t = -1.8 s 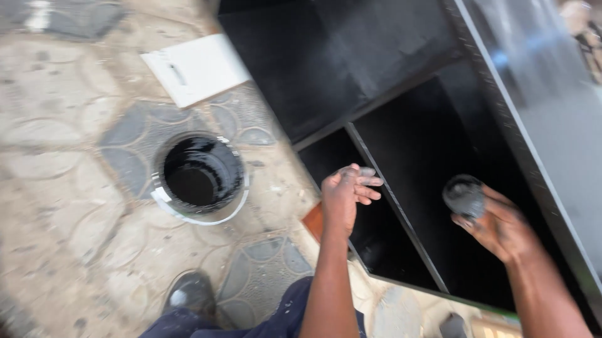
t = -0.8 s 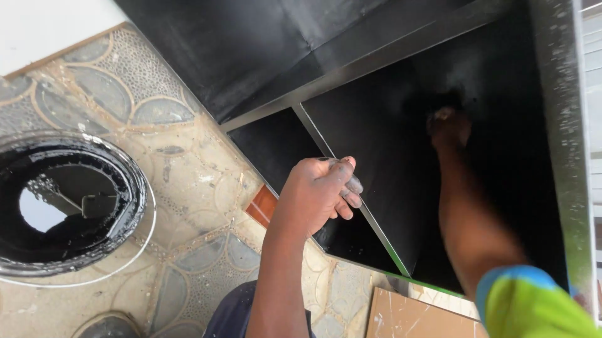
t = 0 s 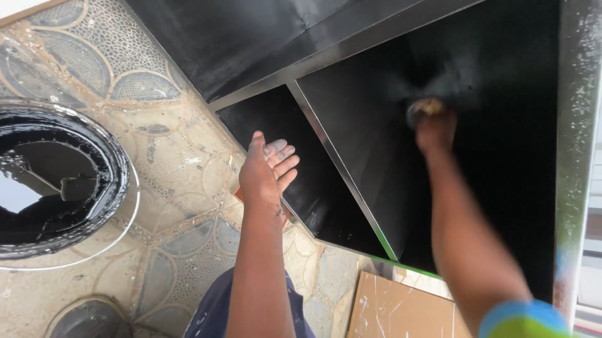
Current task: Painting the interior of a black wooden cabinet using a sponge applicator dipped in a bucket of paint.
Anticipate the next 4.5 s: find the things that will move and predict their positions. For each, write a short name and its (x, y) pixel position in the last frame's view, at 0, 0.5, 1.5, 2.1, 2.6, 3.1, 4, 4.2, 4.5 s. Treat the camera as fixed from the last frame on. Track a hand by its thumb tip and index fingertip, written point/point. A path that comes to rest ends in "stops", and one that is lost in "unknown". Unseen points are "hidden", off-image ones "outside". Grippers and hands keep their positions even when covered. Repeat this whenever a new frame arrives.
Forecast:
paint-soaked sponge: (424, 111) (429, 94) (412, 149) (311, 172) (352, 275) (68, 177) (70, 157) (70, 186) (79, 205)
left hand: (258, 139)/(282, 142) (279, 157)/(315, 163) (310, 186)/(319, 189) (240, 207)/(276, 184) (247, 232)/(269, 210) (111, 238)/(106, 226) (58, 262)/(76, 240) (64, 267)/(74, 243) (65, 273)/(76, 242)
right hand: (418, 114)/(414, 111) (412, 95)/(415, 96) (416, 145)/(416, 150) (317, 179)/(322, 185) (345, 274)/(345, 260) (66, 180)/(52, 158) (30, 149)/(43, 152) (50, 186)/(46, 183) (64, 212)/(57, 209)

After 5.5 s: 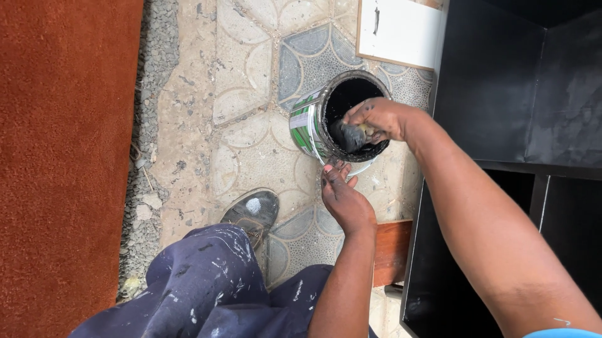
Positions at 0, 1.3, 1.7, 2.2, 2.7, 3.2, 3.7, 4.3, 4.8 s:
paint-soaked sponge: (352, 134) outside outside outside outside outside outside outside outside
left hand: (329, 168)/(340, 162) outside outside outside outside outside outside outside outside
right hand: (354, 129)/(346, 124) outside outside outside outside outside outside outside outside

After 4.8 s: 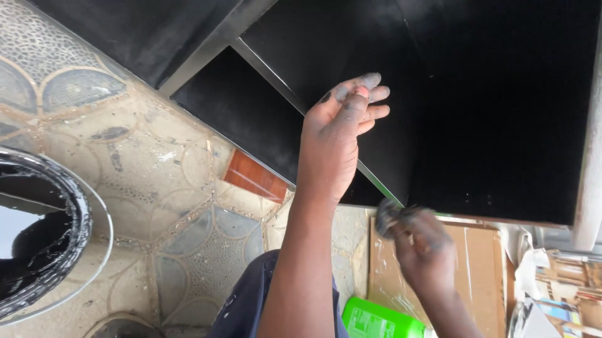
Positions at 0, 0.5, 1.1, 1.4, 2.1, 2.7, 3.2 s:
paint-soaked sponge: (389, 218) (414, 73) (414, 53) (391, 115) (398, 188) (405, 253) (349, 235)
left hand: (358, 89)/(377, 78) (308, 69)/(334, 68) (249, 116)/(262, 126) (230, 145)/(240, 152) (250, 234)/(265, 236) (308, 190)/(319, 190) (292, 176)/(296, 172)
right hand: (395, 218)/(393, 230) (412, 74)/(414, 75) (412, 58)/(413, 59) (397, 104)/(398, 108) (331, 163)/(333, 167) (406, 258)/(406, 246) (353, 234)/(351, 228)

